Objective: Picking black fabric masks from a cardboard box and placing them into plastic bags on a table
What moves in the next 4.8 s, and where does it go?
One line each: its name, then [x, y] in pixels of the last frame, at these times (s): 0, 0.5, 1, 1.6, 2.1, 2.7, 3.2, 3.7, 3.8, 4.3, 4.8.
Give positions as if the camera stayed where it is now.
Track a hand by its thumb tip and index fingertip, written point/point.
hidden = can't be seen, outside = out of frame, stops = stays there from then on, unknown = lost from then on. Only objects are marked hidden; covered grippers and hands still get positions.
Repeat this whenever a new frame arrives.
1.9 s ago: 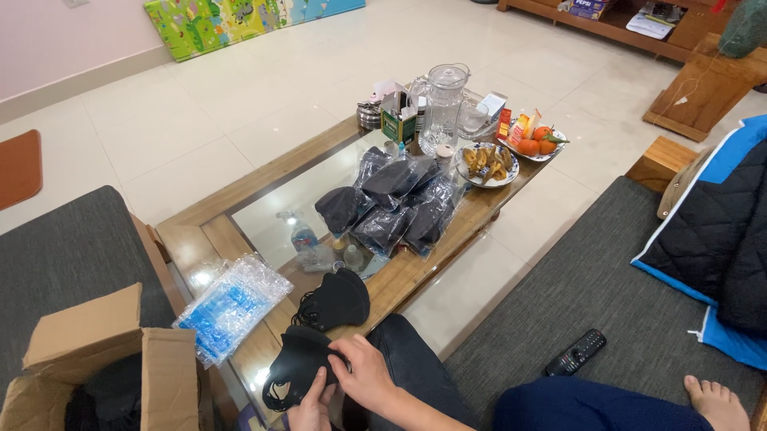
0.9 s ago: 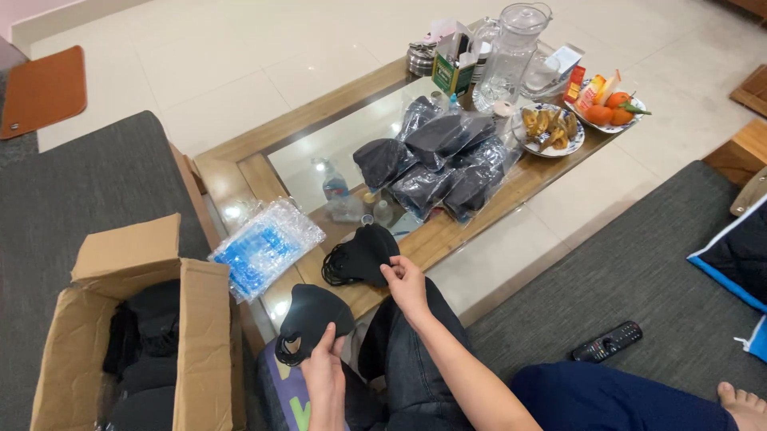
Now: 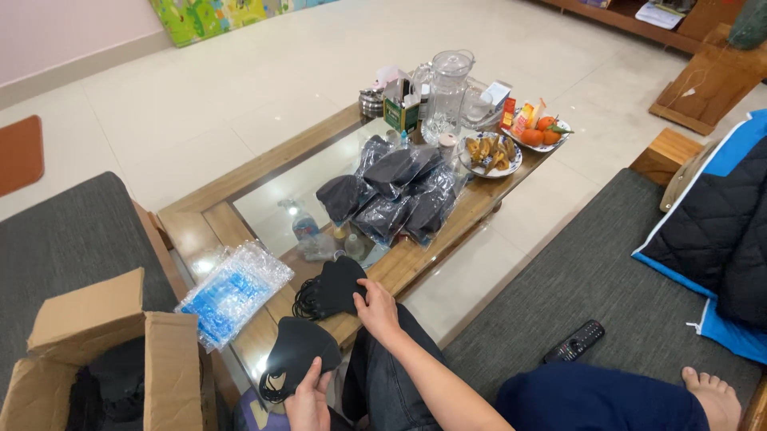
left hand: [316, 359]/[301, 359] [327, 356]/[323, 354] [327, 352]/[319, 354] [325, 351]/[311, 351] [326, 356]/[310, 351] [318, 354]/[304, 350] [318, 359]/[300, 353] [309, 366]/[297, 367] [309, 365]/[299, 365] [316, 359]/[294, 356] [327, 356]/[308, 349]
right hand: [355, 292]/[357, 281] [327, 340]/[329, 320] [332, 339]/[331, 312] [333, 338]/[331, 318] [335, 339]/[332, 319] [332, 343]/[331, 337] [339, 323]/[340, 323] [354, 300]/[358, 298] [354, 301]/[359, 297] [353, 295]/[355, 286] [332, 340]/[329, 316]

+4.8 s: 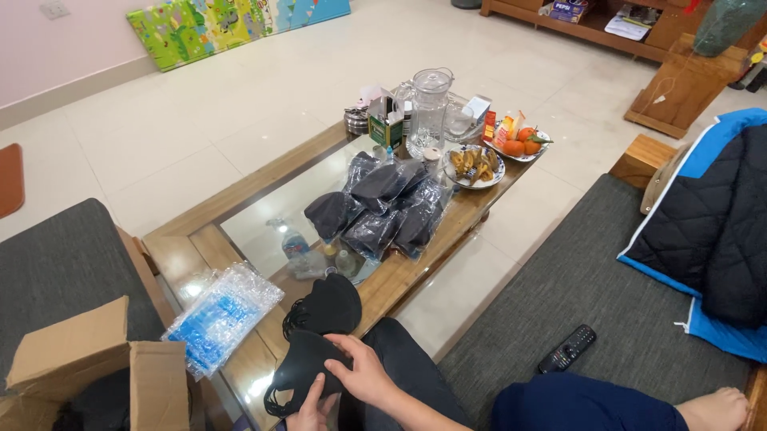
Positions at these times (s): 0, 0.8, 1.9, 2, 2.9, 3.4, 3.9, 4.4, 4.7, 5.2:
stack of black fabric masks: [304, 365] [296, 371] [284, 376] [285, 375] [299, 370] [305, 369] [299, 370] [292, 370] [296, 369] [284, 374]
left hand: [323, 378]/[303, 371] [313, 378]/[297, 381] [295, 384]/[269, 412] [297, 382]/[270, 411] [322, 391]/[308, 380] [336, 397]/[319, 377] [329, 393]/[311, 379] [312, 379]/[286, 387] [319, 378]/[301, 377] [293, 386]/[270, 415]
right hand: [328, 361]/[324, 336] [325, 368]/[323, 362] [346, 313]/[349, 306] [345, 313]/[349, 305] [344, 316]/[345, 304] [322, 365]/[322, 336] [325, 364]/[319, 337] [322, 369]/[319, 361] [327, 357]/[325, 352] [339, 311]/[342, 310]

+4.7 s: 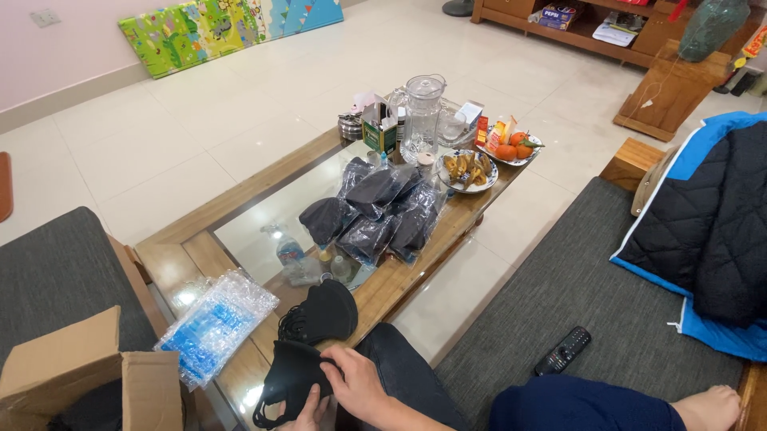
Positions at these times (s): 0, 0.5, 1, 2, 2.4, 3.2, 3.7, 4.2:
left hand: [316, 385]/[297, 384] [289, 393]/[266, 424] [299, 391]/[271, 416] [303, 390]/[275, 411] [313, 387]/[288, 391] [315, 385]/[288, 399] [315, 388]/[287, 397] [313, 389]/[291, 388]
right hand: [324, 363]/[321, 358] [335, 317]/[338, 315] [345, 316]/[348, 308] [333, 326]/[331, 321] [317, 356]/[311, 348] [317, 367]/[308, 346] [316, 369]/[318, 363] [314, 371]/[314, 370]

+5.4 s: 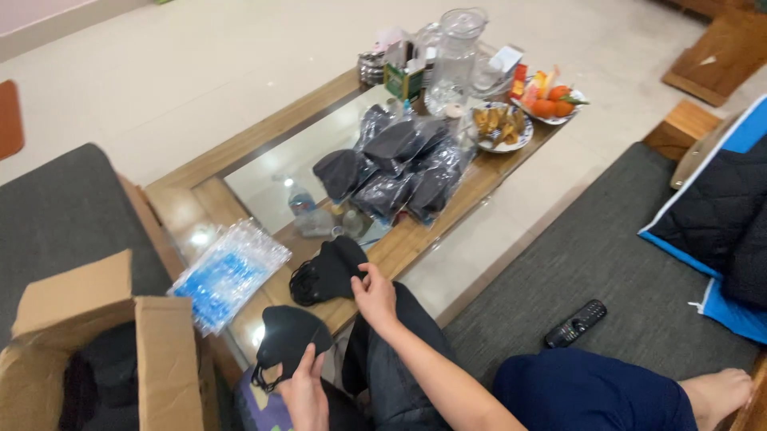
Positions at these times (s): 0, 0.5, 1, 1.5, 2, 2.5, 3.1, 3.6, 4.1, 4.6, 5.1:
stack of black fabric masks: [292, 338] [303, 328] [310, 328] [303, 328] [301, 330] [291, 335] [298, 332] [312, 326] [310, 325] [307, 325] [300, 325]
left hand: [312, 347]/[286, 342] [323, 340]/[294, 333] [326, 335]/[313, 332] [320, 334]/[311, 333] [322, 339]/[307, 338] [306, 342]/[276, 371] [312, 340]/[282, 366] [330, 338]/[318, 330] [332, 333]/[320, 328] [327, 334]/[316, 334] [329, 335]/[311, 327]
right hand: [355, 278]/[358, 270] [338, 303]/[338, 287] [337, 319]/[329, 299] [331, 330]/[329, 323] [331, 309]/[330, 304] [349, 274]/[357, 279] [352, 274]/[357, 262] [328, 320]/[325, 298] [333, 320]/[326, 297] [332, 322]/[327, 305] [331, 326]/[326, 320]

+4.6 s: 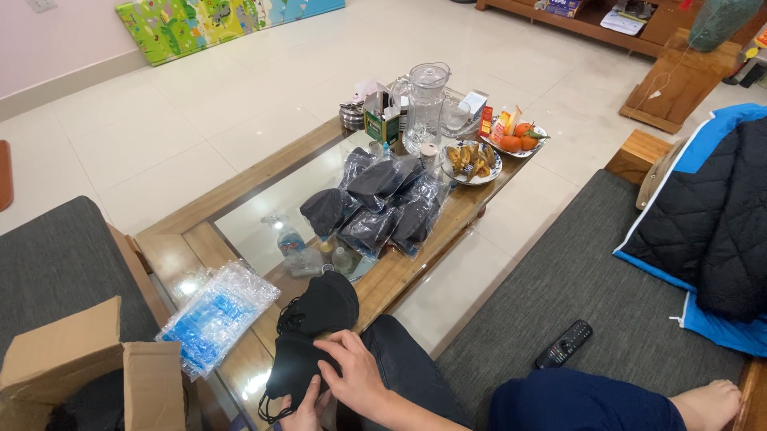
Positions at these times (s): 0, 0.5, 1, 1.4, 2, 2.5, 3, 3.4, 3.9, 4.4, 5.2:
stack of black fabric masks: [296, 366] [289, 367] [279, 377] [279, 377] [284, 374] [297, 366] [298, 365] [290, 371] [290, 368] [285, 381] [289, 375]
left hand: [317, 375]/[306, 377] [319, 376]/[301, 370] [300, 388]/[271, 408] [299, 385]/[268, 413] [304, 385]/[273, 407] [316, 380]/[288, 393] [320, 381]/[293, 393] [313, 380]/[306, 383] [320, 380]/[308, 375] [306, 388]/[294, 393] [309, 384]/[296, 385]
right hand: [321, 360]/[315, 344] [320, 365]/[315, 359] [325, 322]/[327, 320] [338, 312]/[340, 309] [341, 314]/[341, 300] [316, 356]/[317, 348] [324, 365]/[316, 342] [320, 368]/[315, 359] [321, 357]/[319, 353] [341, 312]/[344, 310] [342, 317]/[345, 301]

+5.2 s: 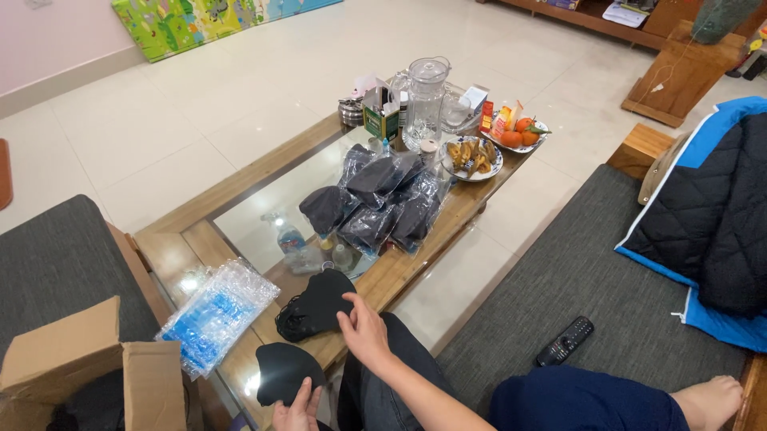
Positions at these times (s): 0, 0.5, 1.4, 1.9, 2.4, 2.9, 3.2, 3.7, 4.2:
stack of black fabric masks: [288, 370] [292, 365] [317, 304] hidden hidden hidden hidden hidden hidden
pile of black fabric masks: [319, 304] [319, 304] [319, 304] [315, 306] [315, 306] [310, 310] [303, 324] [312, 324] [311, 316]
left hand: [308, 379]/[295, 380] [316, 374]/[303, 379] [311, 378]/[295, 367] [309, 379]/[291, 369] [313, 376]/[293, 364] [304, 366]/[273, 352] [296, 342]/[260, 303] [303, 351]/[299, 306] [302, 337]/[296, 303]
right hand: [340, 313]/[343, 297] [317, 353]/[316, 352] [337, 304]/[336, 303] [328, 310]/[346, 278] [327, 313]/[354, 275] [326, 319]/[336, 294] [317, 335]/[315, 298] [322, 332]/[318, 313] [317, 324]/[314, 308]

